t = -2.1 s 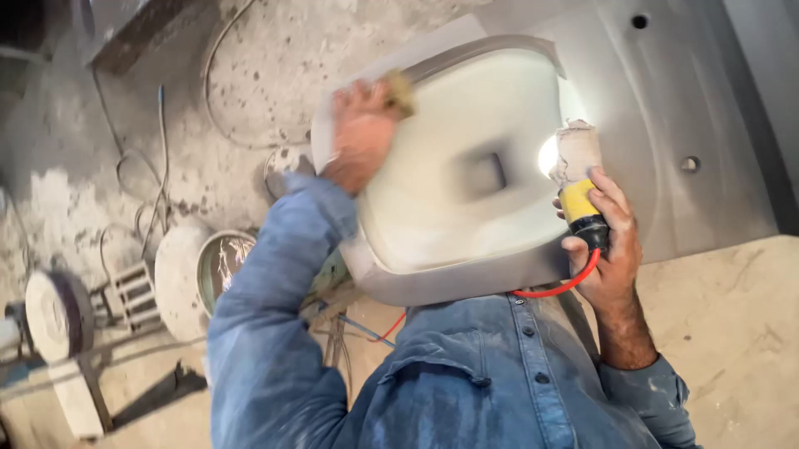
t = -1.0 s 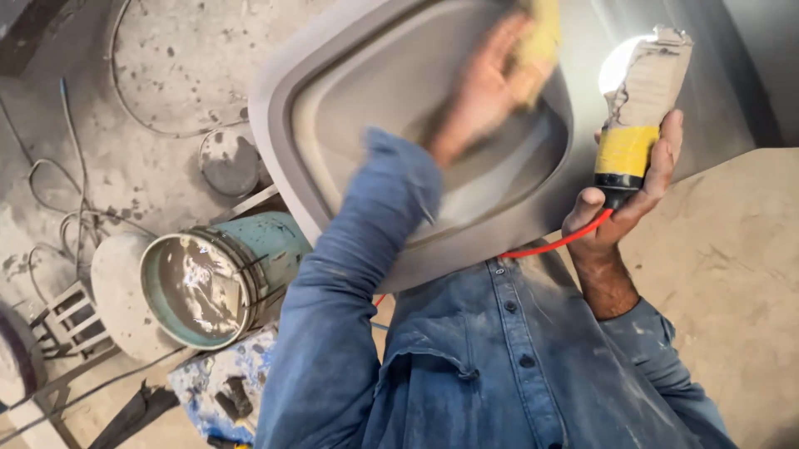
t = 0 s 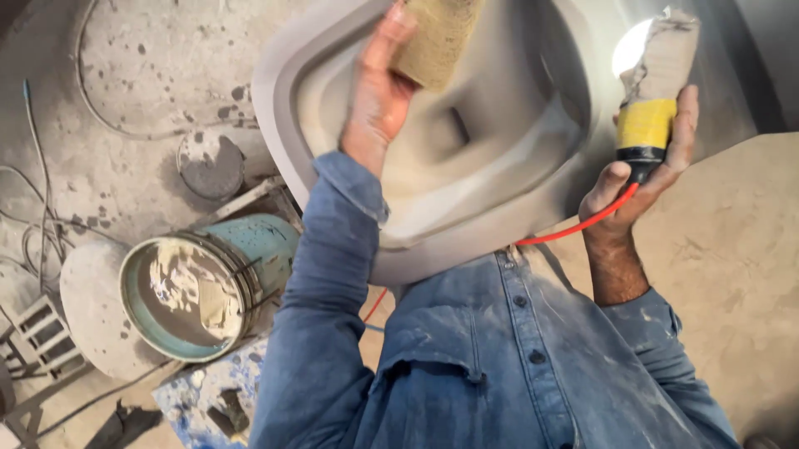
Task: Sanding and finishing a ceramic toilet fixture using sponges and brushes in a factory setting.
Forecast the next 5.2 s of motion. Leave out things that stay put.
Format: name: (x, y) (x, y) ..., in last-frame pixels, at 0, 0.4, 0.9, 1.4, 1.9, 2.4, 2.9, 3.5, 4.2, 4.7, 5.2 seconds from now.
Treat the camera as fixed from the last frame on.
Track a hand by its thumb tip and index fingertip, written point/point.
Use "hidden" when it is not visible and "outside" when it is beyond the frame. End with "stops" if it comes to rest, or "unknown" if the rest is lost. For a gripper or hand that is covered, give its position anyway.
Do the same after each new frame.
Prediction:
yellow and black work lamp with red cord: (652, 102) (662, 100) (650, 110) (560, 136) (543, 126) (598, 127) (640, 129) (578, 171) (546, 157) (563, 142) (565, 127)
yellow-brown rectangular sponge: (437, 37) (552, 137) (442, 244) (333, 88) (222, 264) (206, 243) (188, 219) (490, 35) (410, 91) (342, 140) (467, 24)
left hand: (396, 19)/(414, 4) (535, 140)/(552, 117) (426, 256)/(443, 256) (340, 116)/(315, 99) (238, 266)/(210, 266) (235, 277)/(221, 280) (164, 214)/(145, 206) (502, 76)/(524, 44) (408, 220)/(397, 215) (296, 163)/(315, 127) (468, 51)/(469, 17)
right hand: (619, 170)/(687, 119) (628, 168)/(693, 119) (635, 172)/(692, 111) (567, 183)/(593, 126) (561, 165)/(575, 109) unknown

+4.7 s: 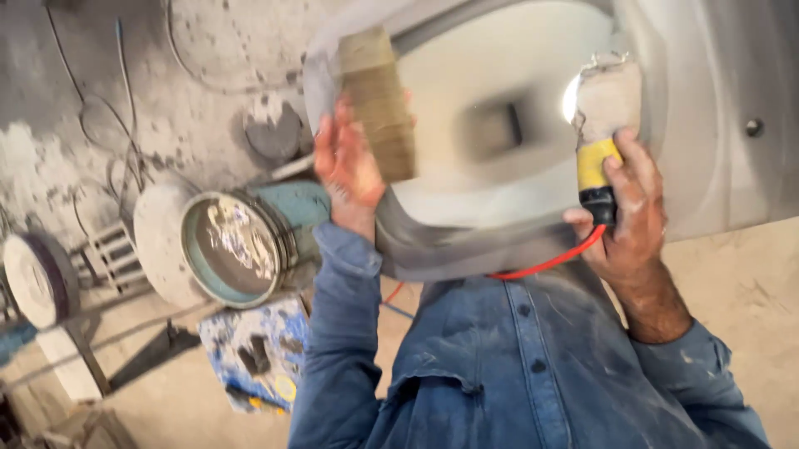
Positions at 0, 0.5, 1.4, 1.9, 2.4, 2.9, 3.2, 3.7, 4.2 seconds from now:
yellow and black work lamp with red cord: (602, 142) (608, 127) (587, 133) (557, 165) (481, 161) (489, 199) (551, 219) (680, 253) (668, 239)
yellow-brown rectangular sponge: (377, 106) (535, 1) (340, 100) (235, 153) (236, 193) (237, 229) (237, 249) (638, 98) (521, 54)
grey ceramic toilet: (531, 122) (531, 122) (531, 122) (531, 122) (531, 122) (531, 122) (531, 122) (582, 204) (569, 157)
left hand: (328, 122)/(354, 89) (530, 32)/outside (562, 56)/(573, 29) (255, 158)/(214, 134) (298, 271)/(283, 281) (280, 252)/(276, 249) (235, 239)/(222, 227) (593, 129)/(632, 102) (518, 74)/(522, 55)
right hand: (563, 209)/(614, 158) (573, 194)/(621, 138) (560, 201)/(608, 144) (545, 215)/(568, 176) (469, 196)/(470, 173) (488, 227)/(488, 206) (525, 259)/(539, 239) (632, 275)/(674, 271) (633, 266)/(674, 248)

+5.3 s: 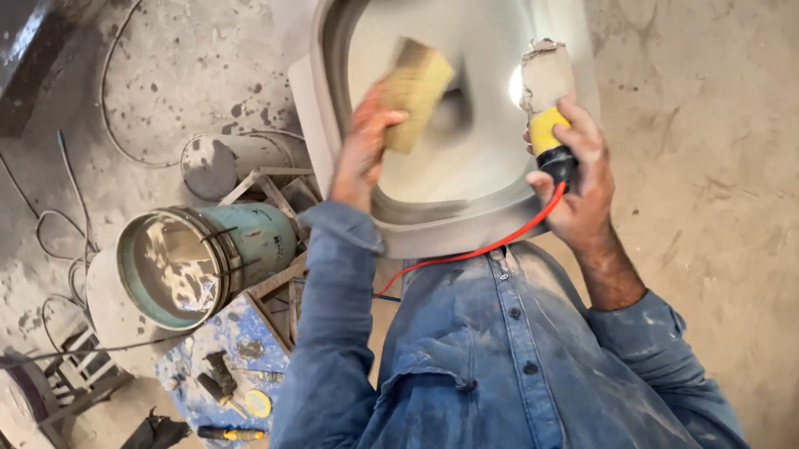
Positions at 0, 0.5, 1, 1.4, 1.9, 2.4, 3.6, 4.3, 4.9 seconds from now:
yellow and black work lamp with red cord: (547, 115) (559, 133) (578, 110) (567, 112) (626, 66) (579, 125) (545, 138) (593, 151) (592, 140)
yellow-brown rectangular sponge: (416, 94) (447, 1) (470, 47) (464, 29) (573, 150) (184, 190) (124, 224) outside (451, 64)
grey ceramic toilet: (443, 100) (430, 90) (445, 82) (445, 82) (445, 82) (445, 82) (445, 82) (457, 96) (506, 89)
left hand: (404, 114)/(393, 74) outside (447, 69)/(454, 32) (463, 31)/(461, 10) (565, 158)/(583, 148) (195, 187)/(164, 180) (89, 223)/(106, 195) outside (426, 82)/(436, 40)
right hand: (525, 175)/(561, 126) (528, 193)/(564, 150) (545, 174)/(592, 124) (539, 168)/(585, 118) (609, 116)/(667, 60) (581, 177)/(598, 137) (568, 196)/(572, 139) (554, 206)/(612, 161) (563, 198)/(611, 153)

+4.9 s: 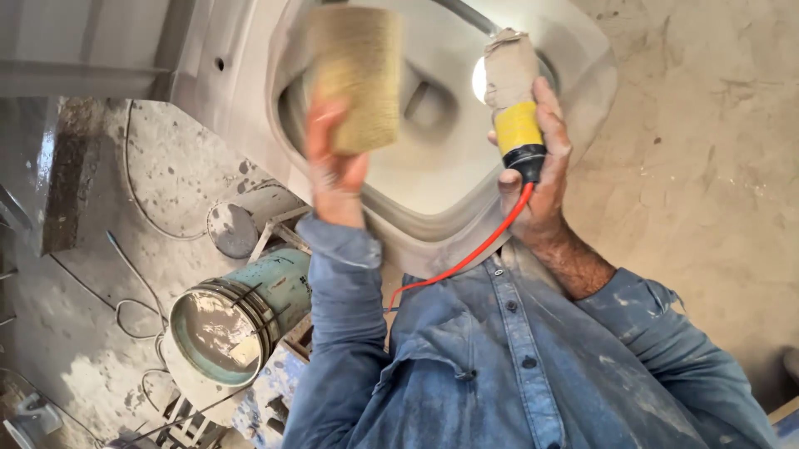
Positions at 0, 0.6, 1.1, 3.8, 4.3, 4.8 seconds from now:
yellow and black work lamp with red cord: (514, 107) (466, 122) (456, 147) hidden (592, 165) (673, 177)
yellow-brown rectangular sponge: (356, 79) (353, 59) (345, 27) hidden (214, 363) (449, 183)
left hand: (335, 107)/(335, 61) (349, 73)/(333, 54) outside/(317, 3) (255, 325)/(230, 329) (196, 360)/(193, 363) (436, 212)/(439, 177)
right hand: (505, 178)/(542, 112) (460, 201)/(481, 132) (451, 222)/(467, 156) unknown

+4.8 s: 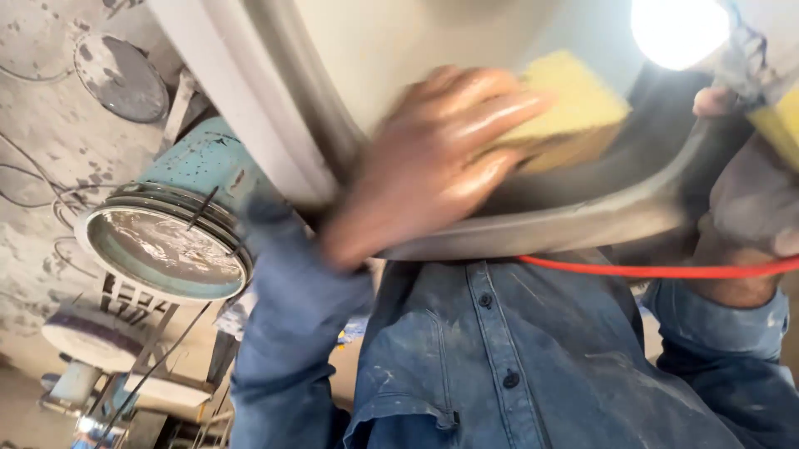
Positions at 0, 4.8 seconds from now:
yellow and black work lamp with red cord: (749, 69) outside
yellow-brown rectangular sponge: (556, 115) (128, 228)
left hand: (518, 159)/(541, 100) (184, 195)/(152, 169)
right hand: outside/(782, 149) (705, 111)/(743, 31)

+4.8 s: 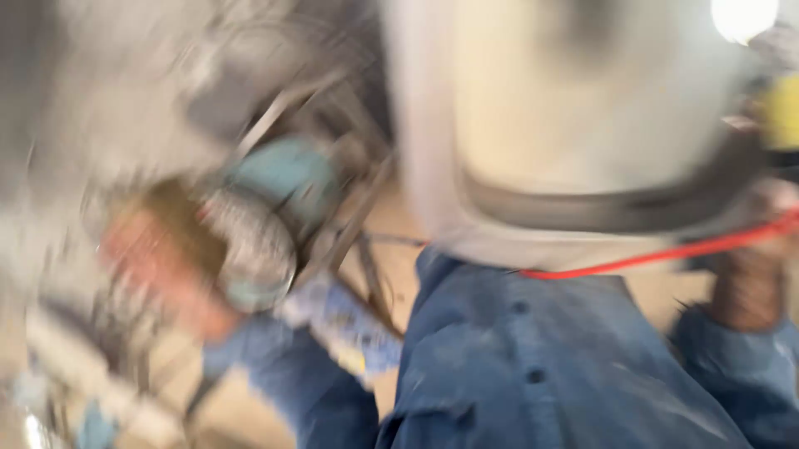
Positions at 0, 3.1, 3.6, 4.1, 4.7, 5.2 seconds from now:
yellow and black work lamp with red cord: (772, 81) (687, 74) (651, 68) (521, 111) (378, 159) hidden
yellow-brown rectangular sponge: (177, 234) (654, 95) (413, 122) (446, 47) (230, 263) hidden
left hand: (237, 208)/(209, 181) (593, 139)/(637, 114) (445, 157)/(444, 151) (420, 99)/(425, 44) (248, 329)/(246, 325) (334, 322)/(320, 332)
right hand: (753, 180)/(782, 116) (718, 142)/(717, 118) (705, 122)/(699, 41) unknown

